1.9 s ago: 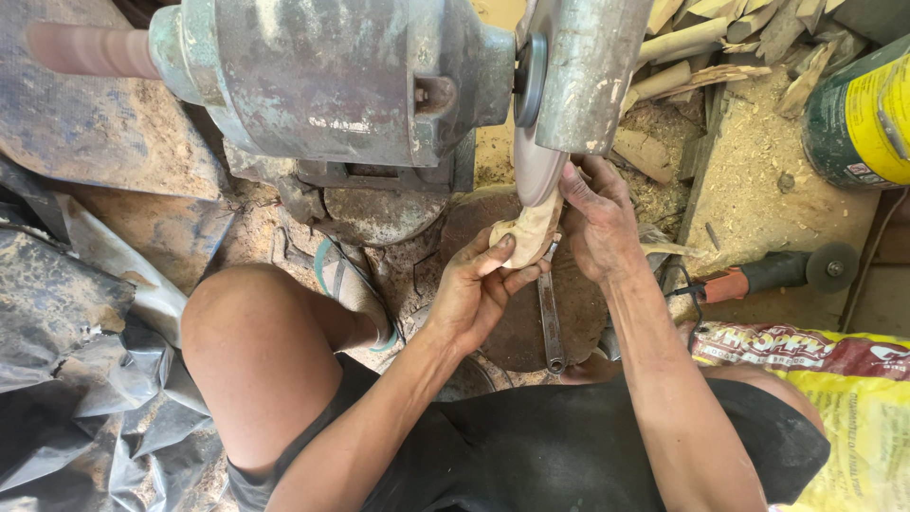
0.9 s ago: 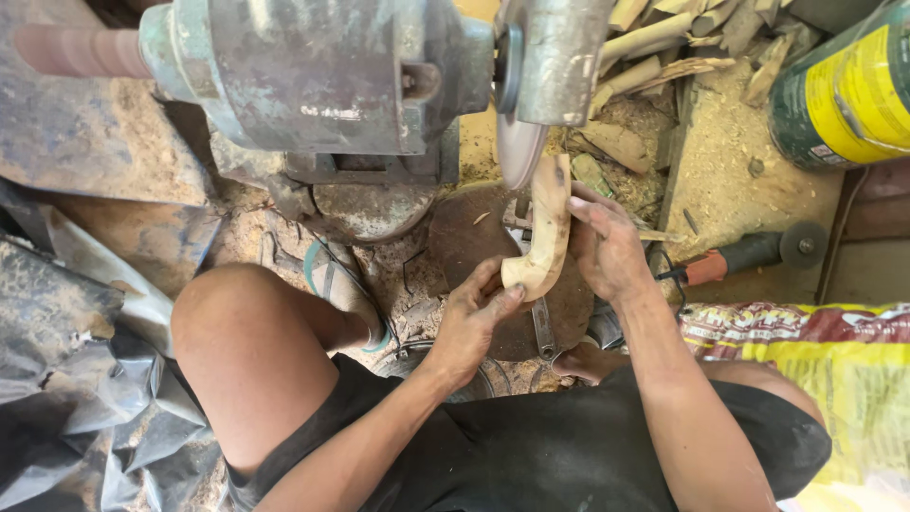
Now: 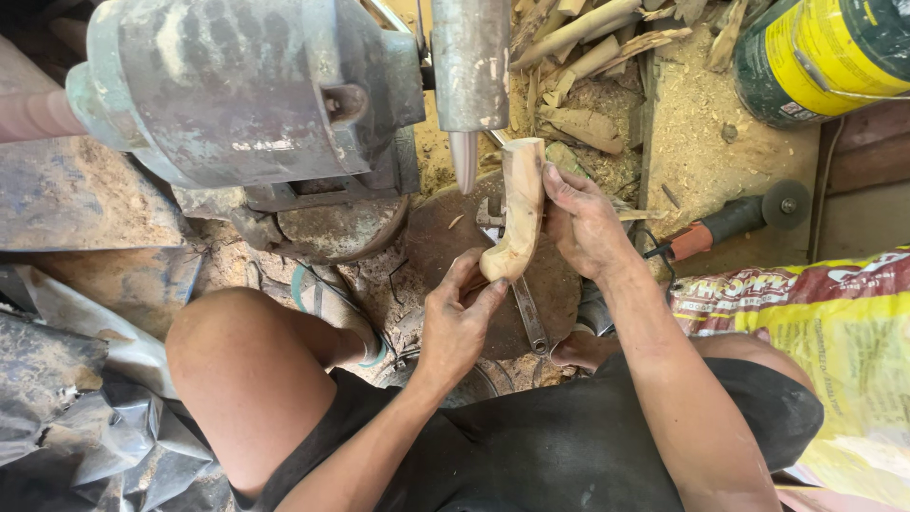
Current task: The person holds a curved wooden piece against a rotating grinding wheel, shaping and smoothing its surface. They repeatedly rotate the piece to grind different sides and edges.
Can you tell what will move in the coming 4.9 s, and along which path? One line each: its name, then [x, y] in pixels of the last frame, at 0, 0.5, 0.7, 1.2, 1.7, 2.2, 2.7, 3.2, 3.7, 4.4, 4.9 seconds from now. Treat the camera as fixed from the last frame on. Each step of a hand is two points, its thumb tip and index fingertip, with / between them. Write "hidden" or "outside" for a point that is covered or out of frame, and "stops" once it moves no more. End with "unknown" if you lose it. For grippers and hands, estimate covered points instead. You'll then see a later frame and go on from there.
curved wooden handle piece: [520, 213] [514, 191] [506, 183] [495, 185] [490, 194] [483, 208] [513, 248] [471, 292] [497, 314] [509, 215] [496, 218]
left hand: [505, 284]/[491, 250] [484, 236]/[492, 216] [482, 225]/[486, 206] [468, 205]/[486, 195] [464, 208]/[483, 196] [458, 223]/[473, 214] [456, 294]/[464, 260] [434, 307]/[436, 265] [461, 292]/[484, 272] [512, 236]/[519, 206] [489, 227]/[510, 218]
right hand: [552, 170]/[524, 168] [541, 144]/[524, 141] [531, 146]/[514, 128] [514, 137]/[496, 120] [504, 142]/[491, 130] [499, 155]/[490, 137] [542, 250]/[562, 179] [515, 334]/[533, 297] [516, 293]/[493, 250] [523, 189]/[507, 150] [503, 179]/[500, 139]

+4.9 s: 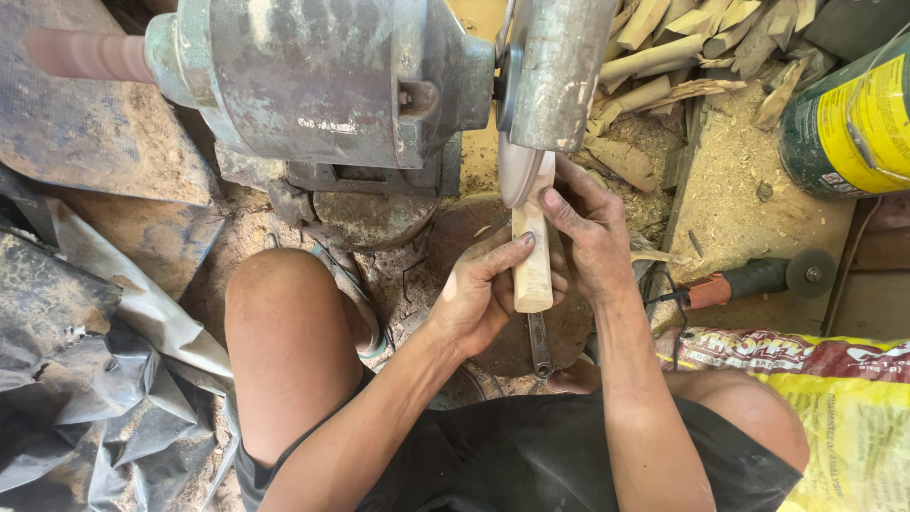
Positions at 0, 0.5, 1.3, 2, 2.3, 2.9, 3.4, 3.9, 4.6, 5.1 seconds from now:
curved wooden handle piece: [530, 232] [525, 253] [539, 237] [533, 221] [534, 221] [539, 245] [544, 225] [531, 218] [534, 220] [535, 228]
left hand: [524, 239]/[544, 234] [518, 263]/[537, 260] [495, 266]/[498, 229] [522, 247]/[504, 210] [515, 252]/[504, 209] [457, 272]/[491, 225] [498, 246]/[496, 213] [495, 245]/[485, 209] [518, 251]/[503, 217] [552, 271]/[527, 229]
right hand: [545, 195]/[546, 155] [536, 224]/[541, 182] [560, 259]/[571, 199] [543, 239]/[559, 175] [542, 239]/[558, 177] [554, 275]/[571, 206] [565, 247]/[575, 180] [552, 231]/[564, 165] [548, 230]/[558, 166] [541, 227]/[548, 179]

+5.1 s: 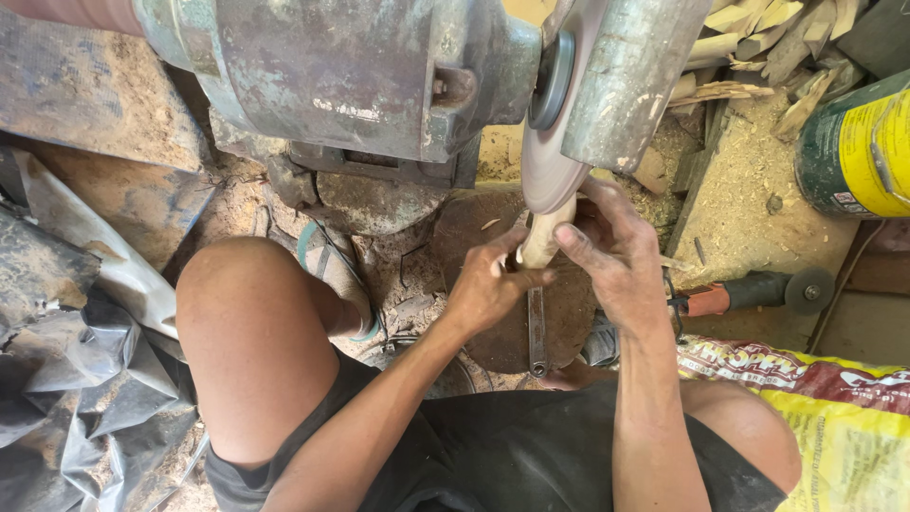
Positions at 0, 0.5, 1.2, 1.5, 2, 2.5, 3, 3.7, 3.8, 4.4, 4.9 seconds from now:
curved wooden handle piece: [546, 230] [556, 256] [575, 282] [577, 281] [561, 284] [564, 278] [551, 244] [544, 237] [542, 238] [532, 234] [546, 239]
left hand: [558, 275]/[534, 227] [476, 273]/[510, 235] [542, 337]/[550, 307] [544, 340]/[550, 309] [529, 329]/[525, 302] [558, 325]/[543, 308] [555, 290]/[532, 242] [548, 280]/[533, 240] [545, 279]/[528, 235] [521, 267]/[514, 231] [550, 282]/[540, 256]
right hand: [558, 235]/[567, 180] [605, 275]/[606, 217] [629, 257]/[617, 225] [631, 267]/[619, 224] [621, 279]/[602, 227] [601, 276]/[584, 227] [581, 233]/[573, 186] [568, 215]/[565, 174] [567, 212]/[565, 173] [568, 201]/[573, 172] [569, 217]/[568, 177]

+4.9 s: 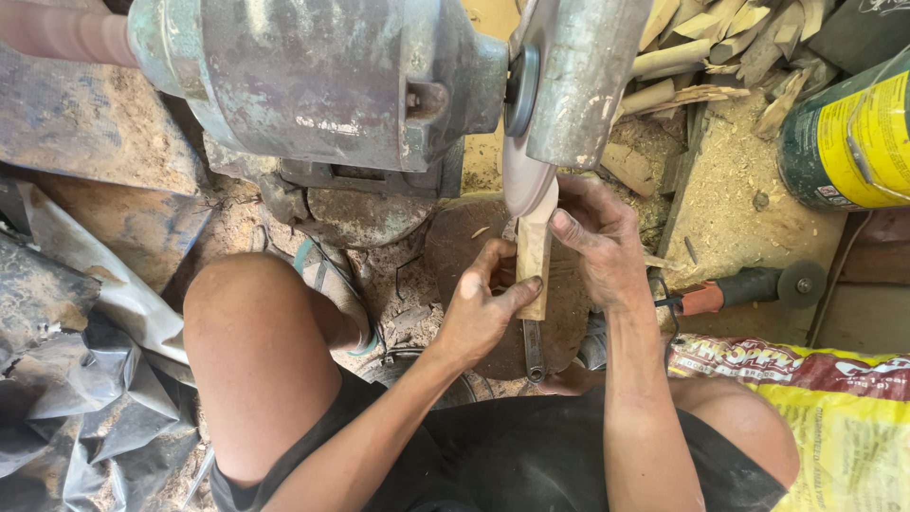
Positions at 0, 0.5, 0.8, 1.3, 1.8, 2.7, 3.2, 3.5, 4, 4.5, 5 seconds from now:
curved wooden handle piece: [533, 243] [547, 256] [552, 261] [567, 244] [552, 237] [537, 222] [547, 230] [551, 238] [561, 248] [552, 266] [541, 248]
left hand: [539, 284]/[529, 260] [557, 295]/[545, 266] [555, 298]/[541, 271] [567, 318]/[547, 250] [522, 268]/[526, 226] [542, 269]/[541, 218] [561, 287]/[557, 244] [563, 285]/[567, 248] [561, 309]/[550, 260] [570, 338]/[566, 282] [560, 310]/[562, 276]
right hand: [552, 221]/[551, 183] [569, 255]/[562, 203] [577, 272]/[568, 216] [553, 250]/[586, 221] [590, 248]/[585, 199] [555, 227]/[557, 182] [568, 211]/[565, 177] [570, 199]/[565, 175] [580, 257]/[575, 193] [571, 269]/[562, 193] [554, 231]/[549, 169]

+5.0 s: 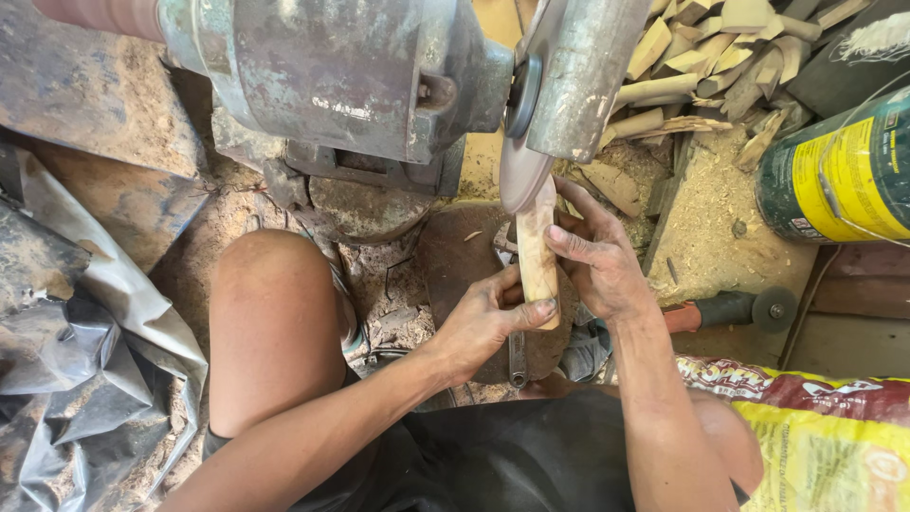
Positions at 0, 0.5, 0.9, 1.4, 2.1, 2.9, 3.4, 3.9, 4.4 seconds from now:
curved wooden handle piece: [536, 250] [536, 226] [534, 218] [540, 215] [532, 208] [552, 227] [560, 189] [581, 145] [583, 138]
left hand: [551, 309]/[554, 279] [551, 294]/[550, 254] [543, 264]/[551, 245] [539, 233]/[546, 218] [535, 245]/[542, 230] [539, 290]/[551, 289] [553, 249]/[563, 269] [556, 208]/[558, 240] [556, 197]/[557, 228]
right hand: [550, 233]/[547, 177] [558, 190]/[557, 163] [564, 177]/[554, 165] [580, 144]/[562, 144] [557, 161]/[565, 134] [575, 220]/[559, 196] [570, 200]/[556, 181] [564, 170]/[561, 150] [566, 159]/[565, 143]

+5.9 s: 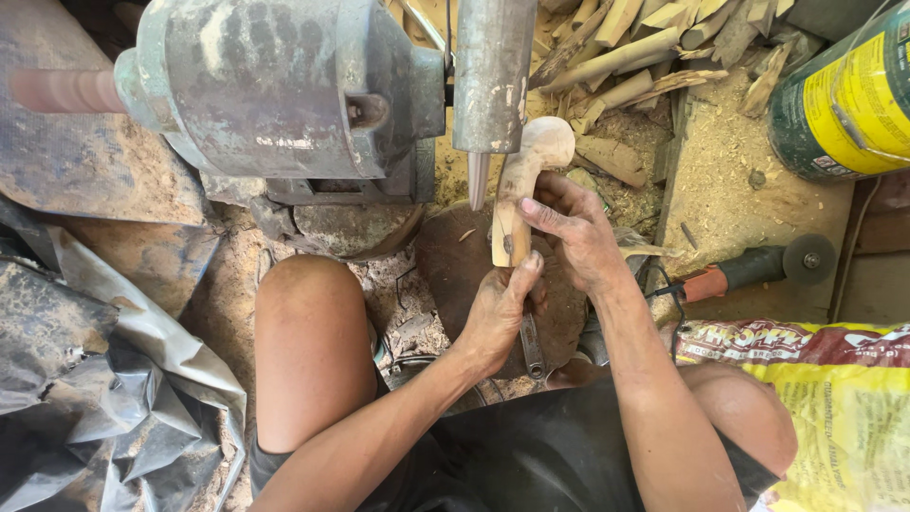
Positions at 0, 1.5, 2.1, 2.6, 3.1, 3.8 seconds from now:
curved wooden handle piece: [520, 189] [511, 176] [519, 201] [520, 224] stops
left hand: [534, 260]/[541, 291] [517, 228]/[531, 258] [534, 273]/[540, 272] [550, 293]/[551, 282] [555, 290]/[557, 290] [566, 288]/[571, 292]
right hand: [525, 204]/[515, 179] [507, 181]/[500, 160] [526, 219]/[514, 201] [529, 201]/[530, 168] [514, 195]/[510, 171] [517, 198]/[507, 171]

